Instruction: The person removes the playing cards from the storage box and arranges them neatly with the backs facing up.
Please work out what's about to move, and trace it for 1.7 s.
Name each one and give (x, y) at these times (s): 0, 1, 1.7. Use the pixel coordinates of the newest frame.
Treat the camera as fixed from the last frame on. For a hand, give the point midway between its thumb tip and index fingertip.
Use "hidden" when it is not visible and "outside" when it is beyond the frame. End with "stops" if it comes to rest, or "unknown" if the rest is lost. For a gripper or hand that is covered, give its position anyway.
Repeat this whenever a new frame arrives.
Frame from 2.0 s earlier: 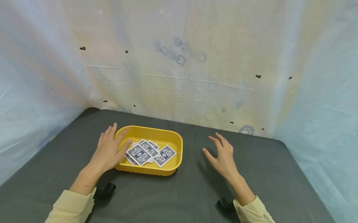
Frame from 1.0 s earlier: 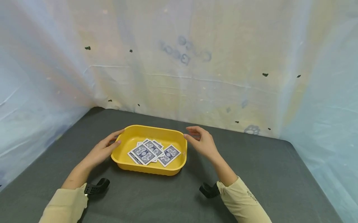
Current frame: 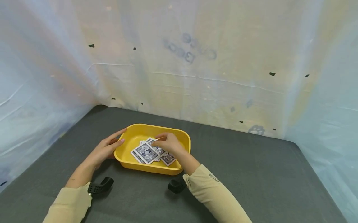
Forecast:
blue-backed playing card: (147, 153) (146, 153) (150, 145)
right hand: (150, 142) (145, 150) (153, 139)

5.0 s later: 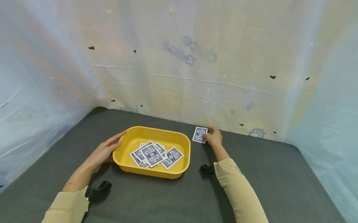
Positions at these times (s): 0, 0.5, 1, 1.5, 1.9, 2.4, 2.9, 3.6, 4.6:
blue-backed playing card: (152, 154) (152, 154) (152, 154) (152, 154) (152, 154) (152, 154) (152, 154) (150, 154) (161, 146)
right hand: (203, 132) (204, 133) (200, 131) (189, 130) (178, 129) (159, 138) (145, 147) (147, 154) (162, 139)

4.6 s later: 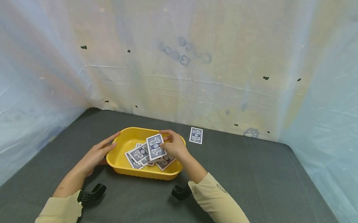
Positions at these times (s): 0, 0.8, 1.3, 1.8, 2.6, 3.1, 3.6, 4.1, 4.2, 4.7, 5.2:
blue-backed playing card: (156, 147) (178, 139) (194, 140) (196, 148) (200, 149) (208, 144) (212, 140) stops
right hand: (157, 140) (180, 134) (196, 136) (198, 145) (203, 145) (211, 141) (216, 137) stops

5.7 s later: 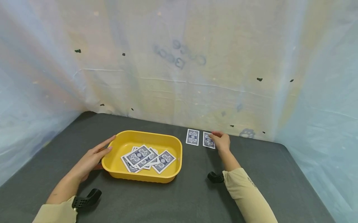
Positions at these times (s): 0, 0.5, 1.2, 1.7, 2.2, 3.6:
blue-backed playing card: (138, 155) (138, 155) (138, 155) (138, 155) (138, 155) (145, 149)
right hand: (208, 134) (192, 127) (165, 131) (151, 137) (140, 147) (146, 143)

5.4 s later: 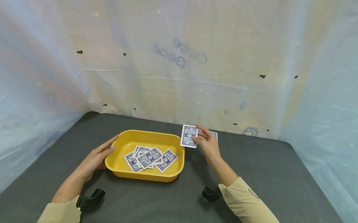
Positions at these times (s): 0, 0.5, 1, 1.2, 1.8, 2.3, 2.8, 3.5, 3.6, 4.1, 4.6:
blue-backed playing card: (189, 136) (203, 136) (216, 137) (220, 138) (227, 140) stops
right hand: (192, 132) (207, 132) (220, 133) (224, 134) (231, 137) (231, 138) (232, 139) (231, 139) (230, 138) (223, 136) (215, 134)

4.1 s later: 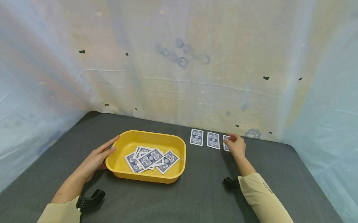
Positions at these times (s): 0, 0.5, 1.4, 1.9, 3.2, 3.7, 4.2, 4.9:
right hand: (225, 138) (217, 136) (207, 135) (203, 135) (183, 135) (175, 137) (167, 143) (152, 152)

